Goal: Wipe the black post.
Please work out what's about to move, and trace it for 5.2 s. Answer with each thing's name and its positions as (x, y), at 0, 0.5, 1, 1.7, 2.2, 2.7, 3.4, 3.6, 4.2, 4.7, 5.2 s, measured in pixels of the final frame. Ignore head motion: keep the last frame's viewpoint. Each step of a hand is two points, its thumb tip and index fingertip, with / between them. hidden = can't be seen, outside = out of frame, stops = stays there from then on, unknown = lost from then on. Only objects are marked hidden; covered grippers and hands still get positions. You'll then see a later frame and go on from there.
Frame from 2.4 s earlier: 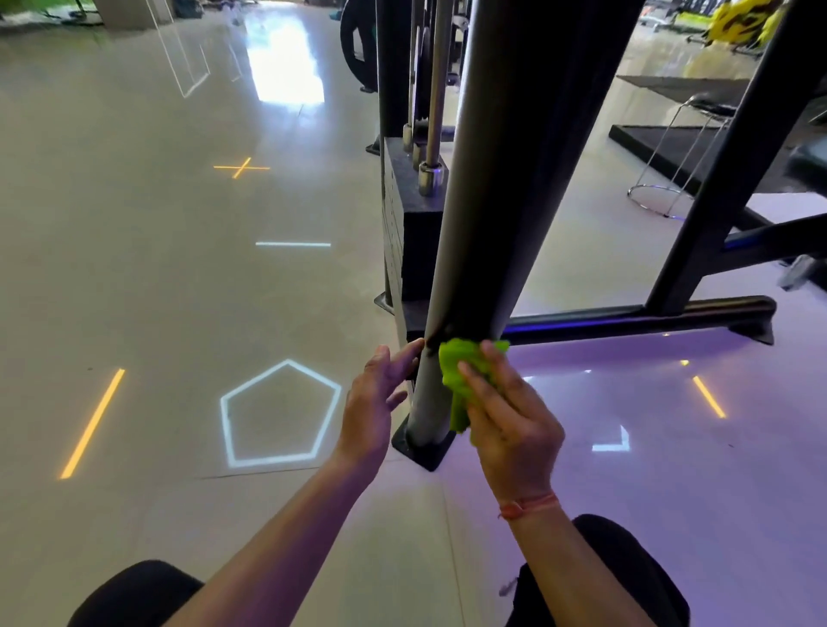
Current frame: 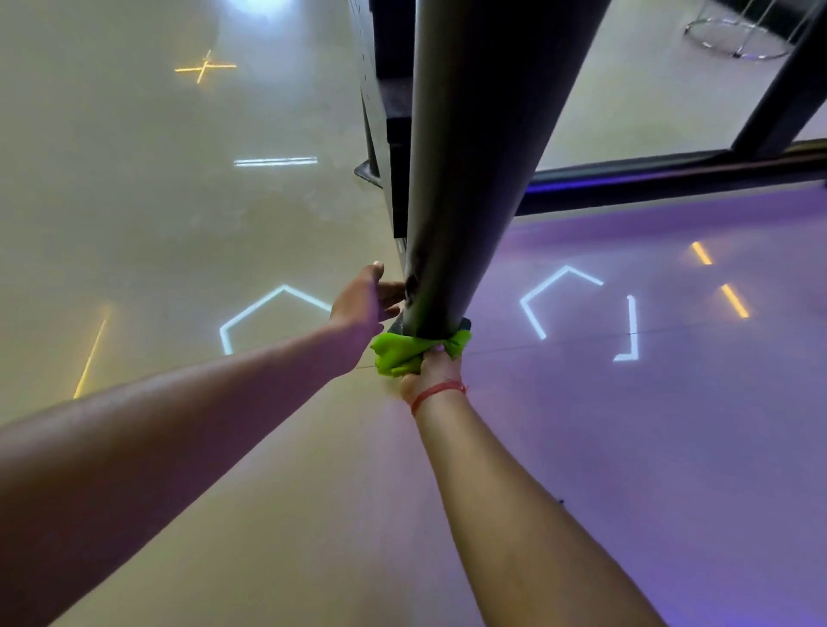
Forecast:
green cleaning cloth: (413, 352) (396, 355) (377, 358) (426, 277) (423, 281) (407, 263) (423, 110) (422, 154) outside hidden hidden
left hand: (378, 268)/(411, 287) (376, 250)/(405, 287) (350, 267)/(378, 292) (365, 302)/(409, 311) (369, 285)/(413, 306) (377, 259)/(418, 287) (367, 237)/(406, 264) (363, 229)/(413, 255) (332, 100)/(423, 130) outside outside

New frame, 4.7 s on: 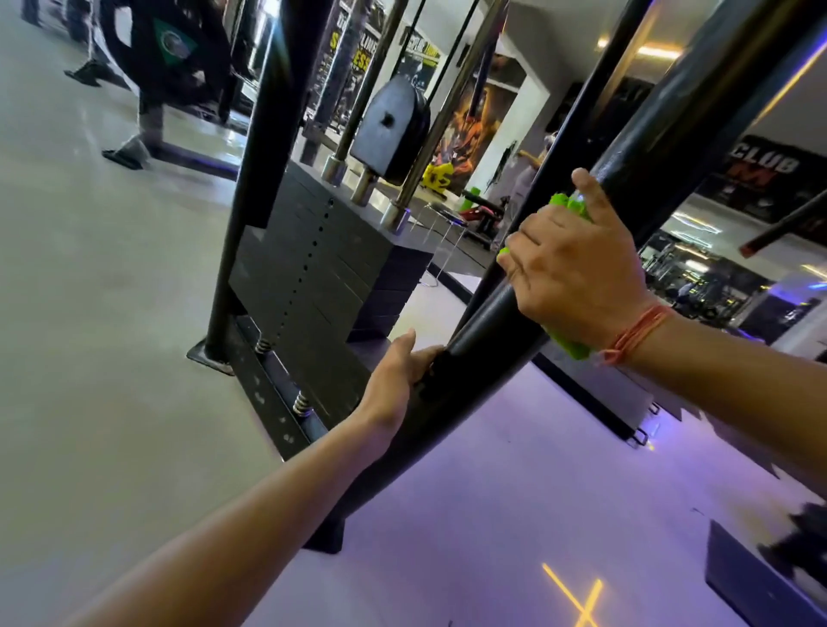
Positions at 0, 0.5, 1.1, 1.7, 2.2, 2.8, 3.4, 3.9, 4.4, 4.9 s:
green cleaning cloth: (562, 259) (587, 236) (697, 167) outside outside outside outside hidden hidden hidden
left hand: (411, 331)/(457, 357) (460, 275)/(498, 296) (515, 201)/(552, 229) outside/(662, 83) outside outside outside unknown
right hand: (506, 248)/(530, 256) (535, 222)/(552, 220) (646, 73)/(659, 101) outside outside outside outside unknown

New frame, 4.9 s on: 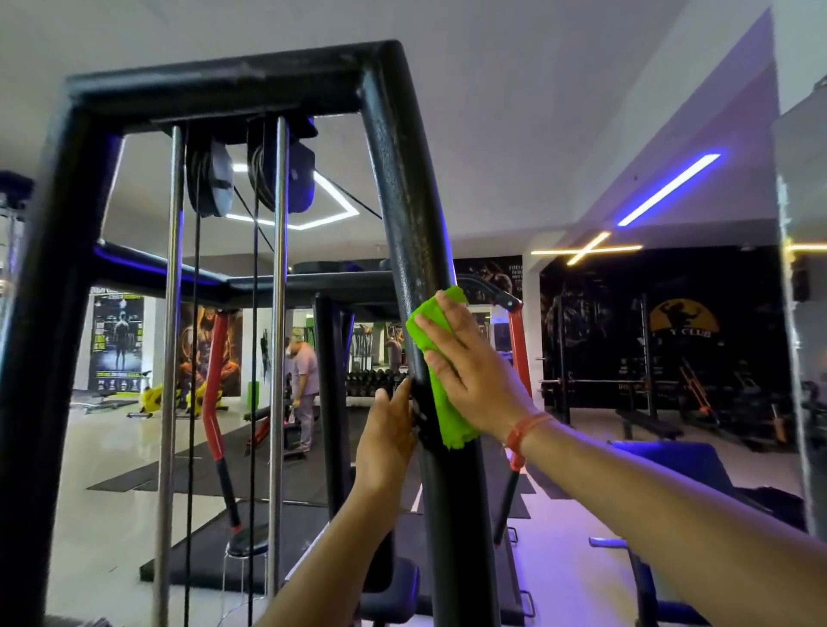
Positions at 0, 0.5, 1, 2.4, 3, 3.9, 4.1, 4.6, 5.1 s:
green cleaning cloth: (439, 362) (429, 354) (426, 340) (402, 227) (420, 209) (391, 141) (391, 142) (361, 104) (327, 111)
left hand: (397, 387)/(416, 392) (378, 347)/(409, 343) (379, 316)/(405, 317) (373, 168)/(398, 183) (374, 134)/(390, 160) (368, 97)/(378, 112) (368, 86)/(373, 91) (334, 74)/(333, 61) (258, 102)/(251, 70)
right hand: (431, 353)/(421, 313) (416, 354)/(408, 315) (417, 318)/(411, 280) (402, 186)/(405, 153) (405, 164)/(406, 131) (386, 86)/(390, 55) (390, 85)/(393, 54) (351, 51)/(352, 31) (308, 62)/(311, 36)

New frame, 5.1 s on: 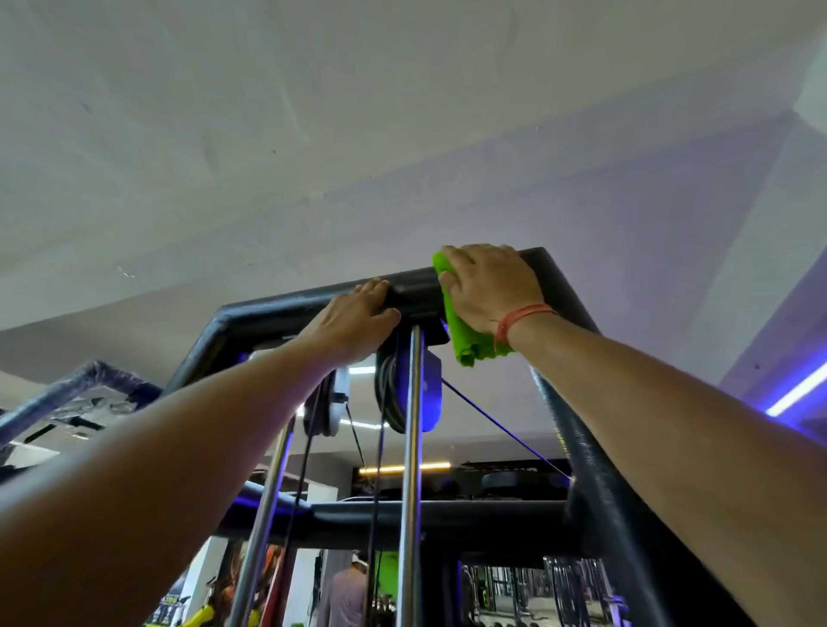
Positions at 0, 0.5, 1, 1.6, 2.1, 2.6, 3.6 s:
green cleaning cloth: (463, 317) (389, 325) (379, 330) (320, 339) (298, 334) (243, 348) (199, 385)
left hand: (397, 312)/(389, 285) (317, 315)/(322, 293) (296, 311)/(303, 287) (263, 325)/(270, 303) (223, 335)/(231, 307) (176, 357)/(192, 345) (115, 423)/(153, 406)
right hand: (448, 273)/(449, 253) (376, 286)/(387, 273) (364, 290)/(377, 271) (304, 308)/(315, 284) (290, 301)/(310, 283) (213, 328)/(218, 306) (156, 371)/(174, 357)

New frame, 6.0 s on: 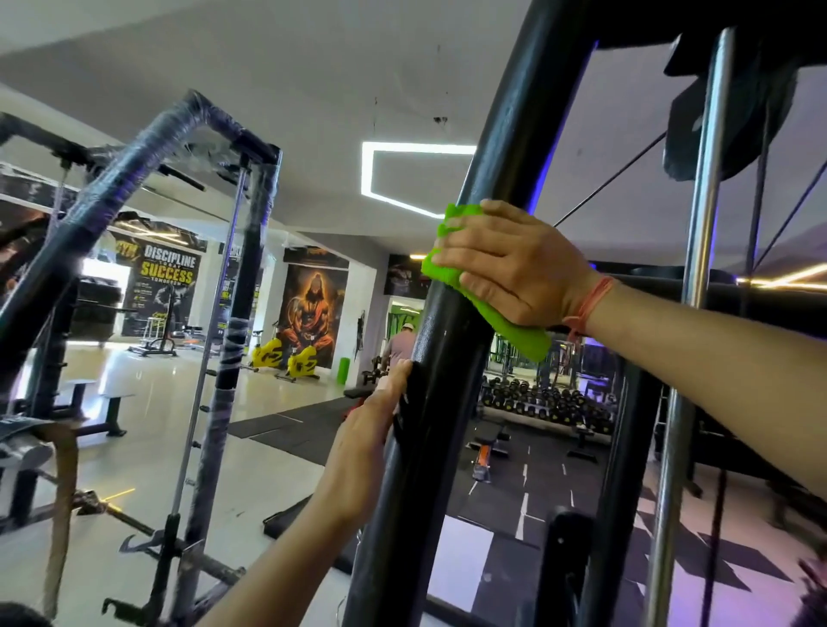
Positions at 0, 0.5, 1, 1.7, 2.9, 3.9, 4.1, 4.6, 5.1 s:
green cleaning cloth: hidden hidden (415, 417) (390, 530) outside outside outside outside outside

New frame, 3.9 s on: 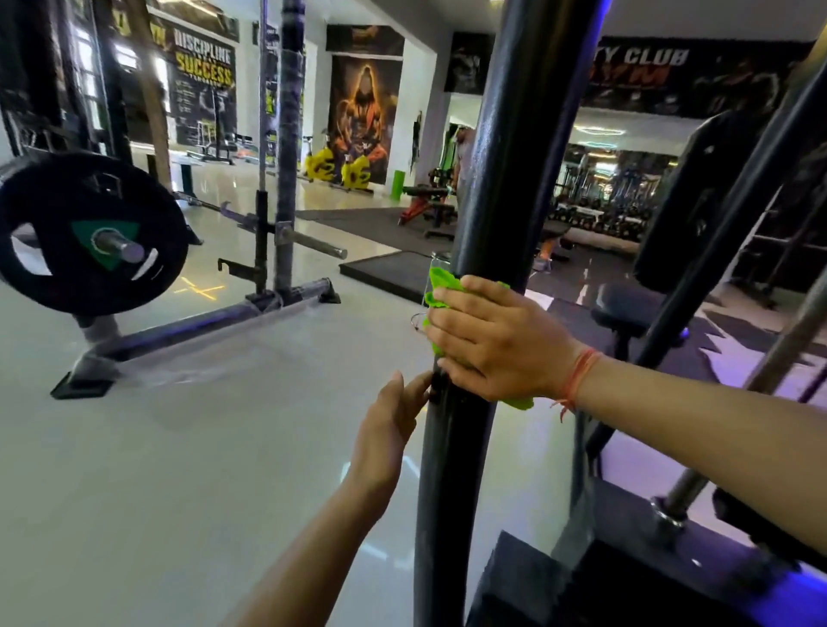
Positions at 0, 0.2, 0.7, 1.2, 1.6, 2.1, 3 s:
green cleaning cloth: (455, 321) (460, 331) (448, 414) (436, 476) (419, 516) (418, 563) outside
left hand: (399, 379)/(439, 377) (394, 415)/(435, 412) (389, 493)/(426, 489) (384, 540)/(419, 533) (384, 589)/(417, 588) outside outside
right hand: (442, 348)/(431, 322) (445, 361)/(433, 329) (434, 432)/(420, 405) (439, 506)/(411, 481) (427, 556)/(399, 519) (428, 613)/(394, 571) outside

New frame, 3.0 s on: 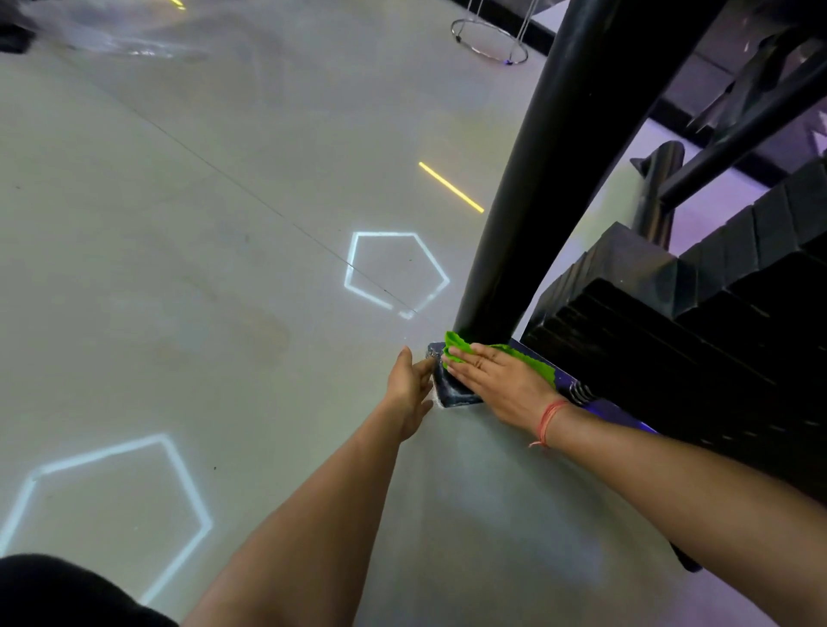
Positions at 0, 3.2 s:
green cleaning cloth: (491, 358) (650, 495)
left hand: (408, 350)/(434, 362) (581, 409)/(565, 415)
right hand: (477, 384)/(441, 358) (676, 499)/(680, 506)

